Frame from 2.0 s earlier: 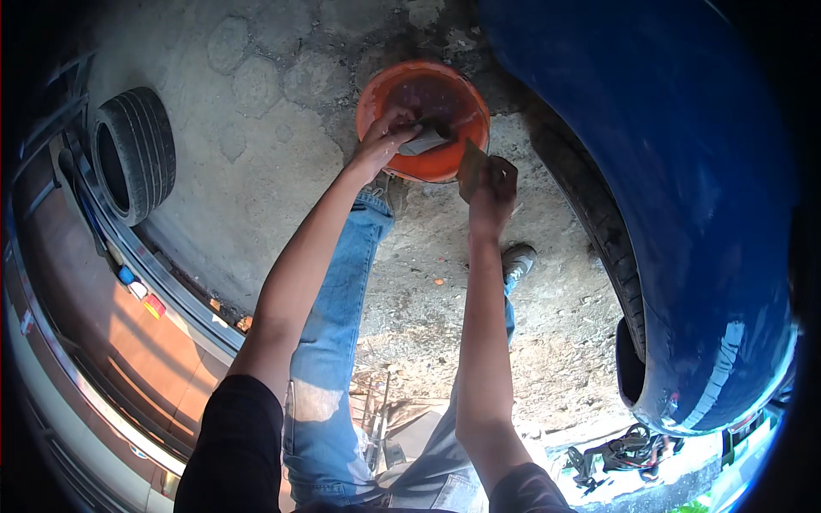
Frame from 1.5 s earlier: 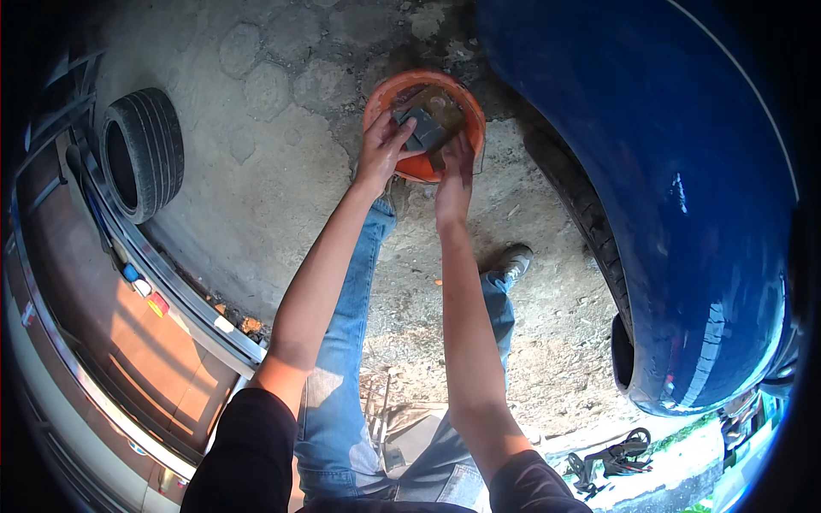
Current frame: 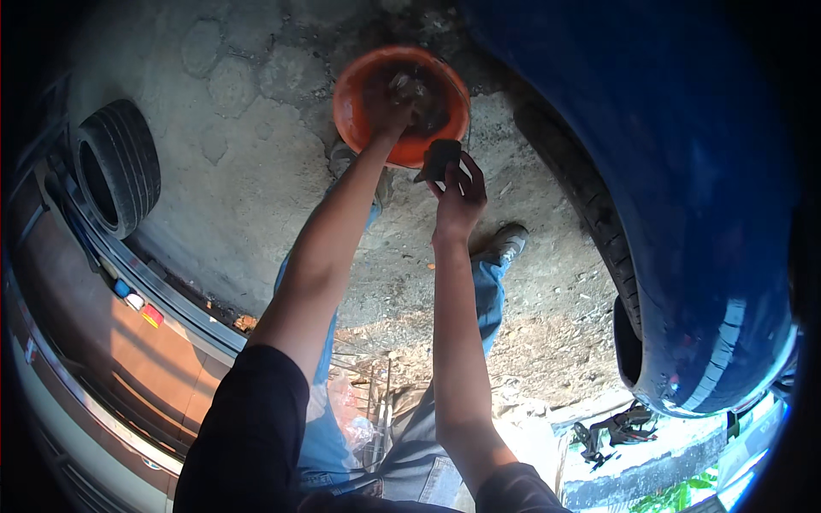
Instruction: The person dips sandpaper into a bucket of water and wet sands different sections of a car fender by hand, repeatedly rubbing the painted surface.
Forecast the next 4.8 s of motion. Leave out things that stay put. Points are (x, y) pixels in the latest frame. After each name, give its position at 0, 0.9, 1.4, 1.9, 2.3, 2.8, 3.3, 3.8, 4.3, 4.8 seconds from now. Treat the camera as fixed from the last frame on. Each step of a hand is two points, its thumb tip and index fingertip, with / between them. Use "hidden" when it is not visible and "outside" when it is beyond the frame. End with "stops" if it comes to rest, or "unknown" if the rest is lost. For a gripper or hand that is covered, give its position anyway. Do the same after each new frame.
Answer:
grey-brown sandpaper sheet: (408, 90) (466, 327) (625, 458) (666, 403) (705, 392) (708, 341) (718, 326) (715, 318) (725, 330) (732, 322)
left hand: (410, 93)/(401, 74) (380, 377)/(382, 333) (609, 473)/(625, 455) (675, 407)/(677, 391) (728, 389)/(733, 384) (736, 363)/(739, 360) (735, 359)/(740, 352) (722, 367)/(727, 361) (728, 361)/(735, 351) (727, 361)/(737, 353)
right hand: (451, 164)/(460, 153) (519, 322)/(553, 242) (623, 461)/(643, 444) (654, 418)/(659, 405) (694, 387)/(698, 386) (703, 342)/(703, 348) (711, 334)/(720, 324) (714, 320)/(712, 316) (717, 338)/(726, 328) (724, 331)/(728, 325)

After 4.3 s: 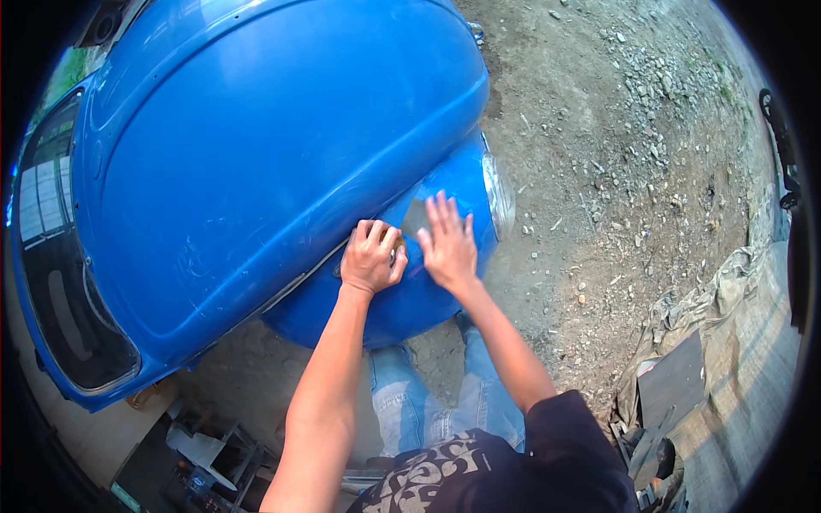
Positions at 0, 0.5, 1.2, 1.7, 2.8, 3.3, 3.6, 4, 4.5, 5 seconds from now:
grey-brown sandpaper sheet: (418, 218) (426, 191) (423, 243) (358, 272) (405, 269) (448, 266) (510, 236) (442, 237) (505, 238) (472, 243)
left hand: (400, 251)/(397, 237) (407, 245)/(402, 230) (412, 231)/(408, 218) (323, 286)/(312, 270) (334, 279)/(324, 268) (328, 282)/(316, 273) (323, 277)/(309, 268) (323, 287)/(320, 270) (471, 188)/(470, 161) (444, 204)/(445, 169)
right hand: (421, 232)/(433, 198) (428, 210)/(444, 180) (410, 267)/(427, 236) (362, 290)/(362, 257) (401, 290)/(401, 260) (436, 281)/(464, 263) (498, 245)/(516, 238) (430, 255)/(457, 233) (494, 241)/(505, 233) (465, 256)/(471, 245)

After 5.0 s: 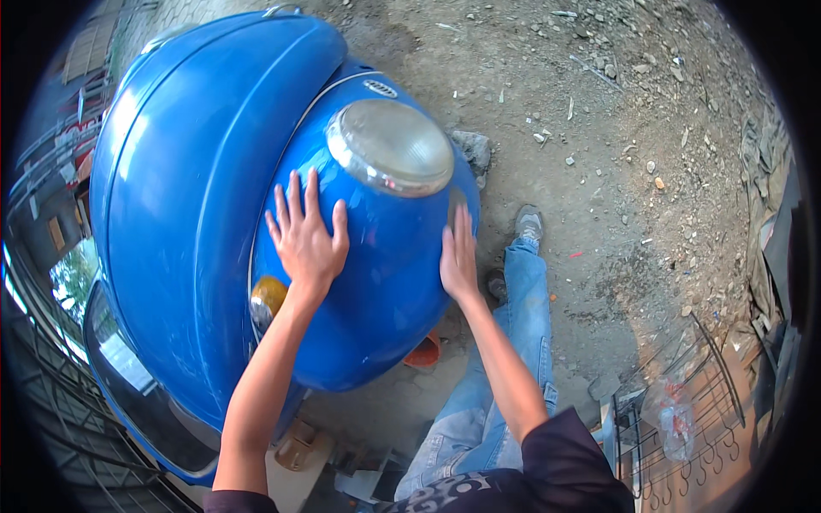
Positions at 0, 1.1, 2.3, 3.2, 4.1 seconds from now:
grey-brown sandpaper sheet: (457, 205) (476, 172) (455, 126) (456, 222) (323, 204)
left hand: (338, 204)/(311, 170) (337, 225)/(307, 188) (354, 223)/(323, 188) (357, 237)/(354, 212) (330, 319)/(303, 302)
right hand: (451, 228)/(462, 206) (477, 182)/(477, 173) (463, 135)/(456, 125) (432, 261)/(445, 225) (351, 238)/(328, 220)

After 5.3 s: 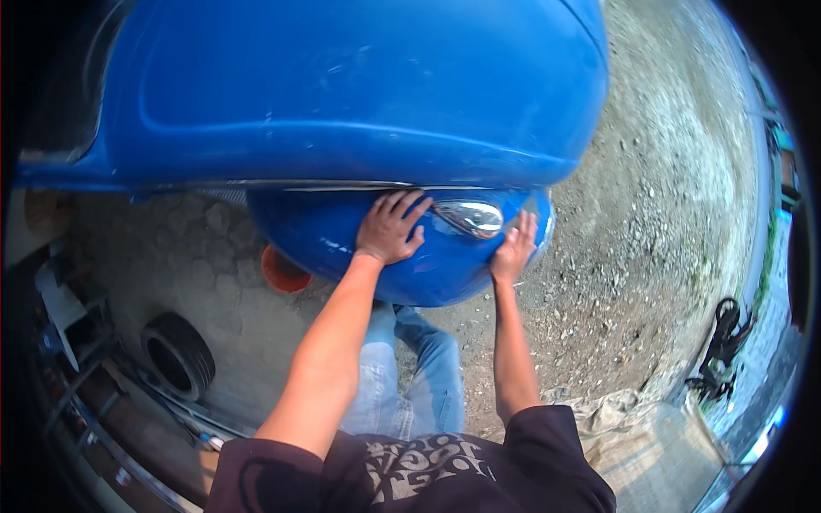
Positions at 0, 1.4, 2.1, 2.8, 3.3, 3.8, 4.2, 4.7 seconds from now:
grey-brown sandpaper sheet: (529, 212) (541, 231) (534, 215) (505, 195) (527, 213) (528, 212) (522, 211) (493, 223)
left hand: (417, 230)/(427, 200) (443, 232)/(452, 206) (423, 230)/(435, 202) (457, 212)/(454, 183) (462, 235)/(444, 192) (461, 237)/(440, 196) (466, 223)/(450, 183) (452, 216)/(439, 193)
right hand: (513, 230)/(523, 210) (534, 235)/(544, 216) (522, 231)/(533, 212) (490, 205)/(503, 186) (517, 223)/(524, 208) (515, 223)/(522, 208) (502, 222)/(517, 205) (476, 231)/(499, 218)

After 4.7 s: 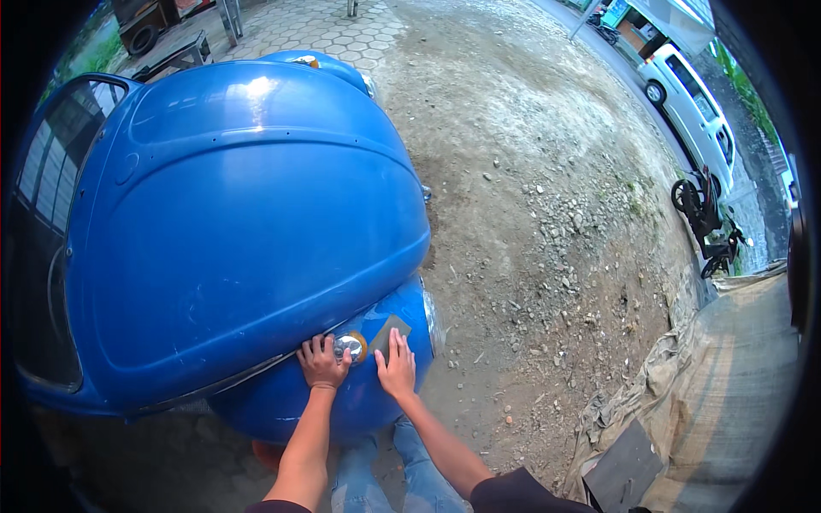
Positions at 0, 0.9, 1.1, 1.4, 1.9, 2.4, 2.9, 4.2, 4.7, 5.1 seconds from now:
grey-brown sandpaper sheet: (389, 335) (389, 314) (401, 300) (423, 289) (420, 300) (409, 318) (377, 340) (340, 342) stops
left hand: (348, 350)/(331, 339) (349, 347)/(336, 336) (354, 345)/(342, 334) (358, 345)/(346, 333) (345, 356)/(333, 344) (325, 358)/(311, 346) (325, 358)/(311, 344) (305, 384)/(291, 365) (311, 385)/(297, 364) (310, 382)/(296, 360)
right hand: (379, 349)/(392, 328) (390, 325)/(398, 306) (394, 308)/(405, 294) (414, 294)/(427, 286) (419, 310)/(429, 301) (409, 330)/(415, 316) (368, 362)/(375, 337) (349, 343)/(337, 332) stops

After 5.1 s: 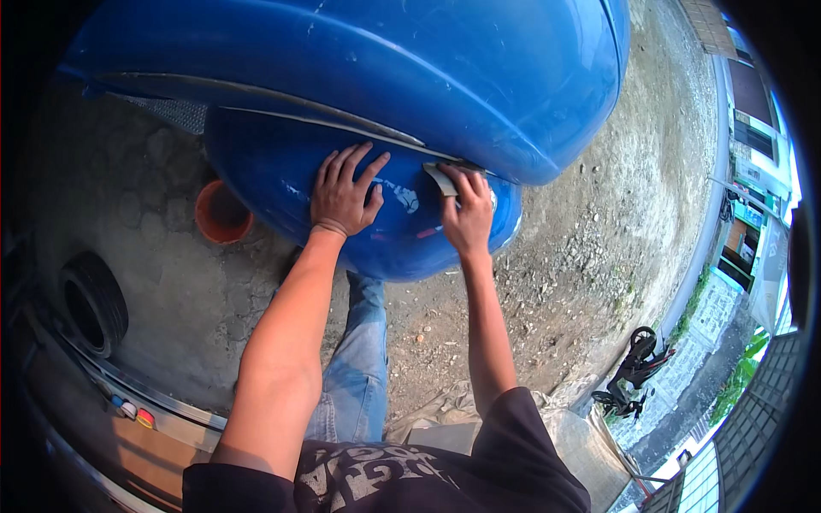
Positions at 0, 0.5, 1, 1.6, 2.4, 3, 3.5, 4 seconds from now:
grey-brown sandpaper sheet: (444, 180) (434, 219) (455, 232) (407, 199) (292, 161) hidden hidden hidden
left hand: (375, 187)/(387, 153) (379, 185)/(391, 152) (380, 183)/(395, 151) (382, 180)/(389, 147) (299, 177)/(282, 155) (334, 195)/(314, 171) (310, 158)/(295, 137) (277, 152)/(261, 131)
right hand: (453, 188)/(449, 169) (437, 229)/(435, 205) (433, 244)/(438, 222) (403, 220)/(407, 184) (328, 144)/(306, 128) (344, 155)/(320, 135) (344, 160)/(319, 138) (331, 167)/(307, 143)

